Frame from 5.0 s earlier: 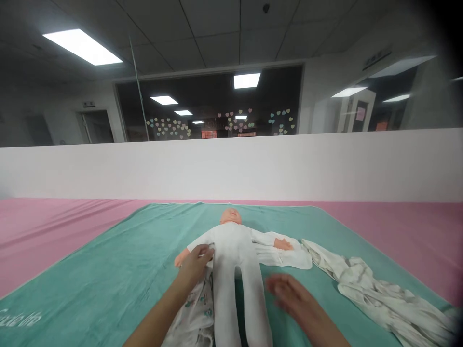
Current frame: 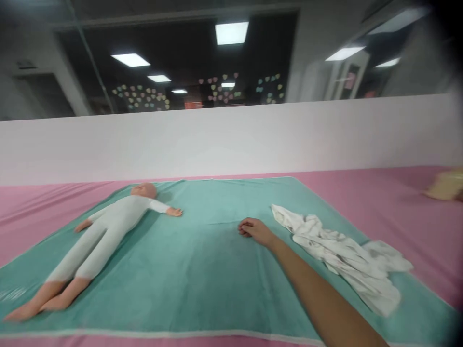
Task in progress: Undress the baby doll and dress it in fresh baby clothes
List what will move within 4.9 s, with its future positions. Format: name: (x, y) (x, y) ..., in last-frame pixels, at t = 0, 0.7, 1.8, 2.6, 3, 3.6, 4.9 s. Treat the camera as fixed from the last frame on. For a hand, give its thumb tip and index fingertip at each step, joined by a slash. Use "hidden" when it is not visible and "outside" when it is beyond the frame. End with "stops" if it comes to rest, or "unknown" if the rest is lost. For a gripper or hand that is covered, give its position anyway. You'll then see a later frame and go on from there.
small white printed baby garment: hidden (325, 240) (232, 224) (228, 235) (238, 228) (231, 241) (305, 212)
white long-sleeved baby shirt: (347, 262) (347, 262) (347, 262) (347, 262) (347, 262) (347, 262) (315, 247)
right hand: (243, 225)/(240, 227) (307, 241)/(308, 238) (260, 208)/(254, 210) (234, 226)/(232, 219) (253, 212)/(246, 208) (235, 232)/(234, 218) (329, 252)/(341, 255)

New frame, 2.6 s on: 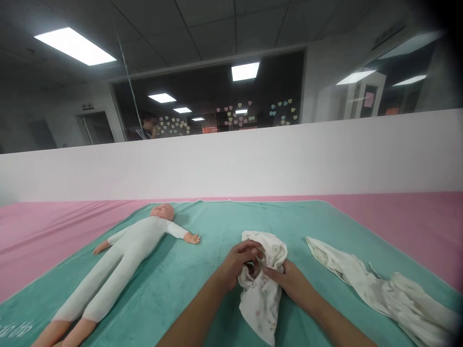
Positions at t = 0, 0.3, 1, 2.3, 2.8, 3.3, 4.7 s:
small white printed baby garment: (262, 281) (273, 271) (267, 290) (379, 260) stops
white long-sleeved baby shirt: (383, 292) (383, 292) (383, 292) (407, 320) (291, 340) (312, 322) (259, 294)
left hand: (257, 250)/(261, 248) (254, 253)/(247, 230) (262, 261)/(263, 248) (262, 261)/(264, 260) unknown
right hand: (265, 266)/(260, 254) (289, 248)/(277, 240) (267, 275)/(263, 253) (423, 327)/(447, 337) (356, 239)/(343, 213) (346, 238)/(335, 231) (298, 246)/(302, 252)

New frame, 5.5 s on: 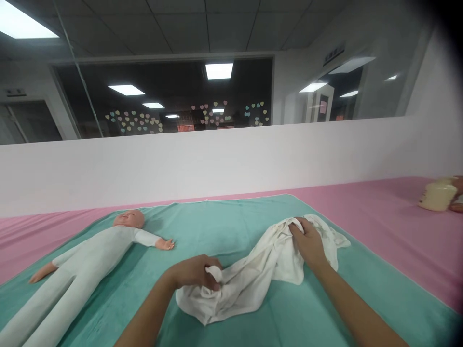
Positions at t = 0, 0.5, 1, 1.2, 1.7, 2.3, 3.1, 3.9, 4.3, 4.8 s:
white long-sleeved baby shirt: (253, 275) (250, 260) (240, 254) (241, 256) (228, 268) (226, 260) (226, 258) (221, 262) (221, 269) (224, 270)
right hand: (292, 223)/(290, 222) (300, 222)/(296, 223) (293, 224)/(291, 222) (293, 223)/(291, 221) (274, 232)/(272, 238) (267, 228)/(262, 221) (245, 296)/(233, 277) (244, 283)/(246, 290) (246, 279)/(248, 288) (274, 249)/(280, 252)

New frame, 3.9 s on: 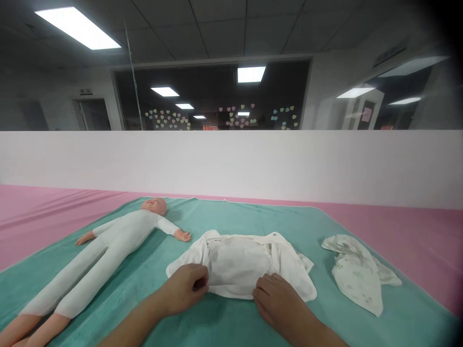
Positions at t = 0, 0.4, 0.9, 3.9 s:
left hand: (204, 286)/(201, 289) (212, 276)/(212, 282) (215, 297)/(226, 273) (127, 225)/(128, 237)
right hand: (261, 294)/(263, 303) (265, 291)/(265, 302) (297, 265)/(304, 270) (141, 269)/(161, 249)

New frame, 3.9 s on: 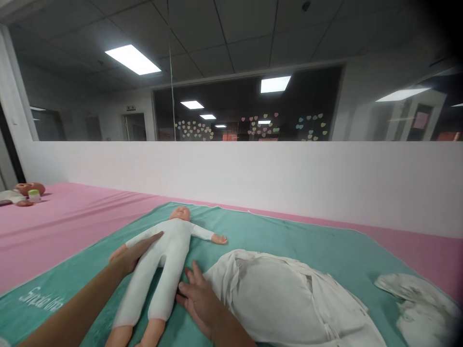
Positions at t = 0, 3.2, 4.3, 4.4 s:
baby doll with white cloth body: (170, 243) (285, 323) (289, 310) (294, 312)
white long-sleeved baby shirt: (282, 299) (241, 279) (256, 296) (257, 296)
left hand: (166, 233)/(165, 243) (268, 281)/(273, 279) (256, 307)/(250, 303) (260, 310)/(253, 308)
right hand: (180, 281)/(193, 260) (309, 295)/(293, 285) (309, 291)/(293, 283) (310, 291)/(293, 282)

